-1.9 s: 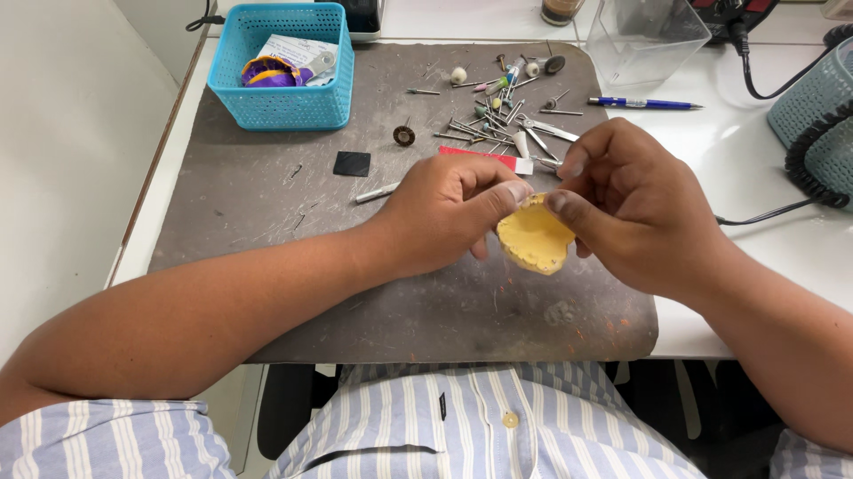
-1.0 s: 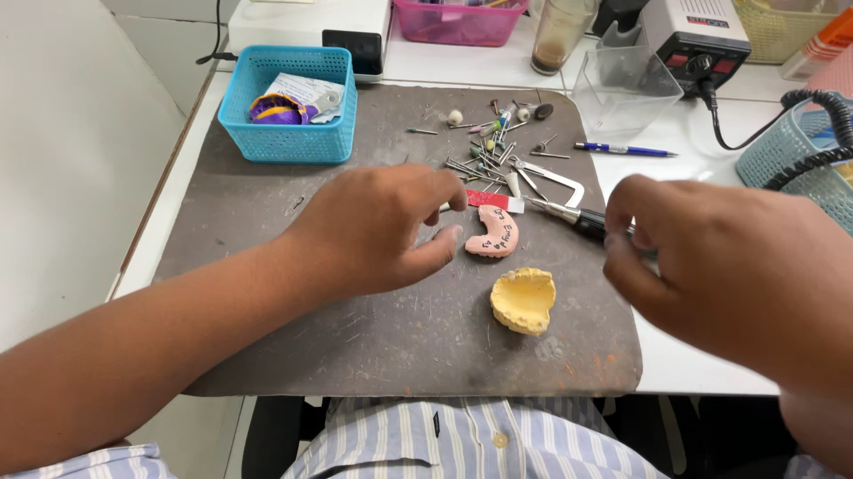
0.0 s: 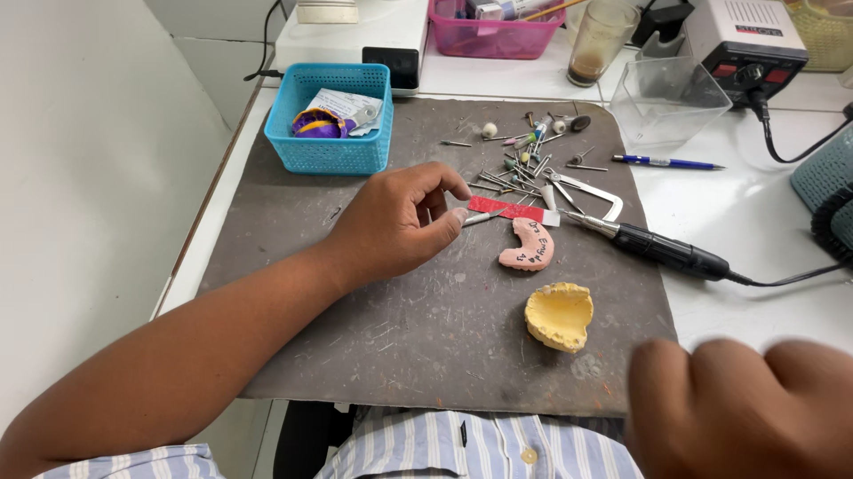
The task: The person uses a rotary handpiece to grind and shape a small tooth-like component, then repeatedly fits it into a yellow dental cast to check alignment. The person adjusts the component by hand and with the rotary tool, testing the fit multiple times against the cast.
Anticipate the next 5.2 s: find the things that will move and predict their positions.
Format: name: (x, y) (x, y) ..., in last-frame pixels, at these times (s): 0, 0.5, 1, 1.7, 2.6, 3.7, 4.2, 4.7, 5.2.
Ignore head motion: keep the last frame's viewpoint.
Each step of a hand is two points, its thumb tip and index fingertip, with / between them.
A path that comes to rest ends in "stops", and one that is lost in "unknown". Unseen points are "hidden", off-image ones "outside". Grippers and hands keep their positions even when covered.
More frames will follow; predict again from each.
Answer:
yellow dental cast: (558, 317) (558, 317) (558, 317) (558, 317) (562, 280) (500, 300) (468, 274) (465, 281) (477, 280)
left hand: (458, 221)/(459, 200) (457, 221)/(458, 202) (463, 233)/(464, 211) (486, 267)/(492, 242) (555, 313)/(573, 277) (494, 269)/(510, 269) (466, 253)/(496, 247) (467, 263)/(492, 248) (464, 263)/(482, 255)
right hand: (672, 376)/(686, 403) (665, 371)/(685, 385) (684, 384)/(738, 391) (609, 294)/(592, 262) (546, 332)/(569, 239) (499, 362)/(524, 263) (532, 306)/(534, 239) (535, 276)/(537, 248) (533, 299)/(536, 259)

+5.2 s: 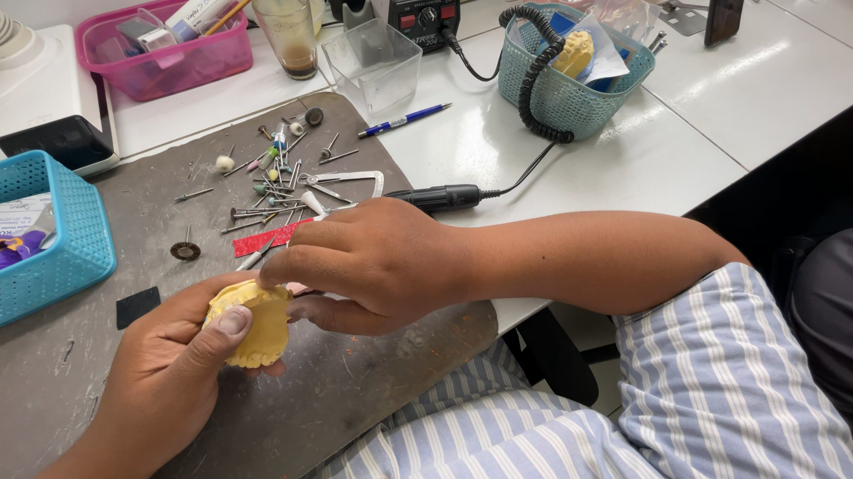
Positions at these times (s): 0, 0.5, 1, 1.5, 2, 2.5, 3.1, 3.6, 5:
left hand: (234, 312)/(268, 287) (238, 315)/(269, 290) (241, 315)/(273, 294) (247, 314)/(274, 294) (251, 316)/(277, 299) (253, 316)/(279, 297) (257, 316)/(288, 294) (266, 311)/(297, 293) (267, 304)/(299, 288)

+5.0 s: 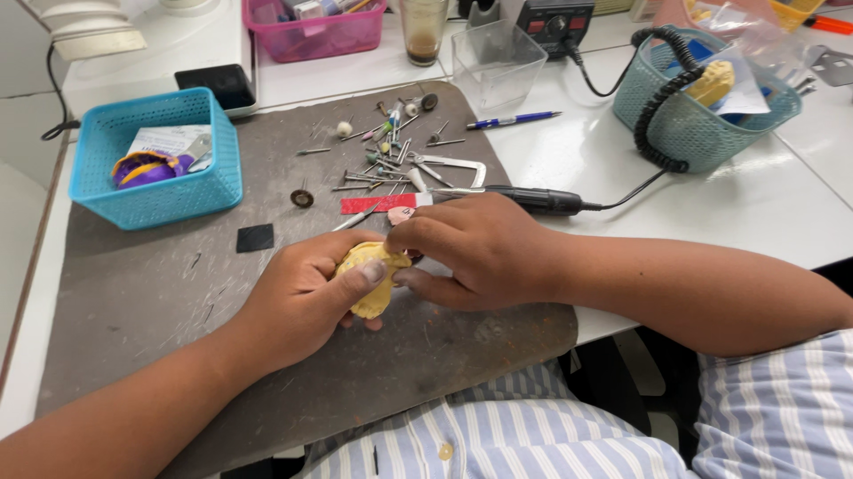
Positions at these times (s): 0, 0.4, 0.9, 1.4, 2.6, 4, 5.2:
yellow dental cast: (371, 279) (379, 276) (381, 287) (381, 283) (389, 296) (377, 294) (393, 300)
left hand: (380, 265)/(401, 259) (391, 296)/(397, 243) (394, 307)/(403, 253) (395, 298)/(409, 267) (385, 306)/(420, 263) (414, 360)/(411, 246) (399, 275)/(402, 265)
right hand: (409, 283)/(399, 245) (413, 280)/(411, 245) (414, 288)/(414, 249) (412, 280)/(411, 239) (411, 292)/(414, 243) (408, 277)/(401, 246) (408, 272)/(420, 246)

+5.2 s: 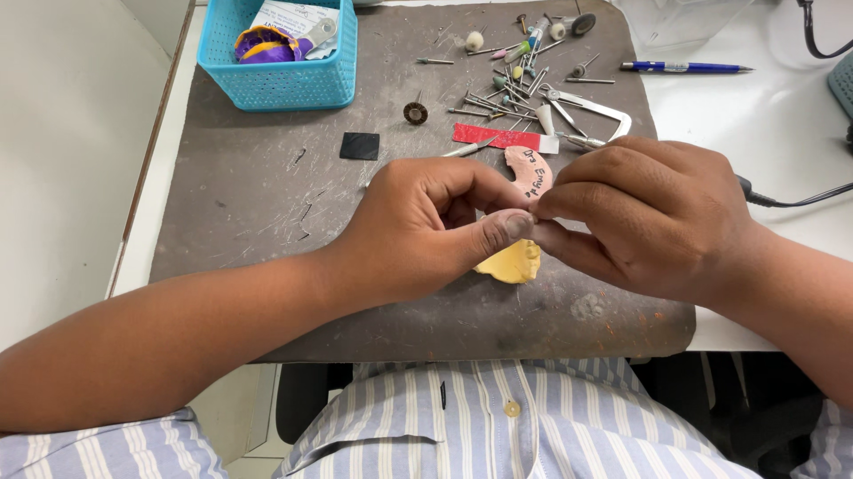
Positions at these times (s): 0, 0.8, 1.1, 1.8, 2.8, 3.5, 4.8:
small tooth-like crown: (533, 213) (528, 231) (539, 253) stops
black and silver rotary handpiece: (677, 170) (682, 77) (653, 199) (621, 196) (613, 197) stops
left hand: (520, 230)/(522, 218) (516, 237)/(517, 233) (527, 264)/(522, 256) (525, 259)/(521, 256) stops
right hand: (528, 228)/(554, 202) (655, 99)/(635, 104) (539, 268)/(622, 230) (520, 269)/(600, 218) (516, 278)/(594, 217) stops

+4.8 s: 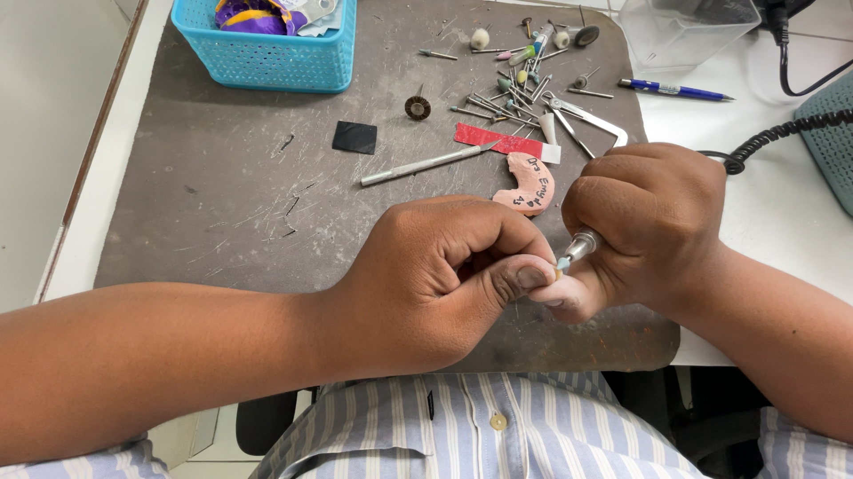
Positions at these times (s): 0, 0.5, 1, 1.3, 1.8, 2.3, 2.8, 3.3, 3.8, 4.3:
small tooth-like crown: (556, 274) (555, 276) (554, 273) (555, 276) (555, 276) (557, 276) (556, 273) (559, 261) (553, 257) (543, 255)
black and silver rotary handpiece: (624, 216) (623, 216) (626, 218) (625, 217) (625, 216) (627, 216) (622, 214) (652, 208) (642, 215) (632, 219)
left hand: (544, 279)/(536, 280) (543, 279)/(535, 281) (542, 278)/(535, 279) (543, 279)/(535, 281) (544, 278)/(536, 280) (544, 278)/(536, 283) (538, 279)/(531, 281) (529, 276)/(536, 275) (525, 270)/(534, 260) (519, 258)/(527, 263)
right hand: (526, 301)/(599, 232) (524, 299)/(597, 233) (525, 300)/(601, 234) (523, 298)/(600, 232) (523, 303)/(601, 233) (522, 296)/(604, 230) (518, 293)/(597, 227) (531, 287)/(609, 225) (526, 284)/(604, 233) (509, 269)/(598, 234)

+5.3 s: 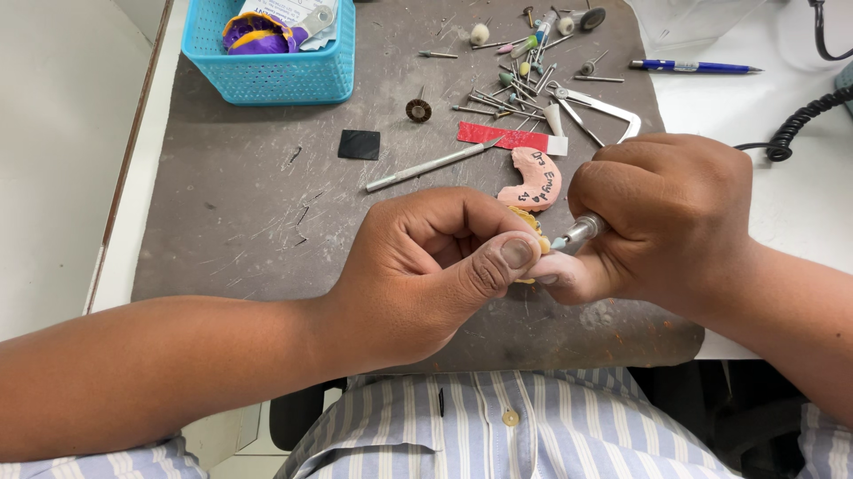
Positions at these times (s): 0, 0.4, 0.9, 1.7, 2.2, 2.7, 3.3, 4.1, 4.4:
small tooth-like crown: (544, 245) (545, 247) (547, 248) (551, 252) (551, 252) (549, 252) (551, 254) (551, 273) (552, 276)
left hand: (515, 255)/(528, 259) (517, 256)/(529, 258) (522, 257)/(531, 266) (530, 262)/(536, 269) (532, 262)/(535, 268) (528, 265)/(537, 268) (524, 262)/(536, 266) (529, 283)/(529, 282) (531, 285)/(531, 280)
right hand: (518, 281)/(600, 216) (518, 276)/(598, 218) (519, 280)/(600, 221) (527, 289)/(603, 223) (529, 290)/(603, 221) (527, 289)/(603, 220) (527, 290)/(603, 218) (524, 298)/(620, 233) (523, 301)/(623, 236)

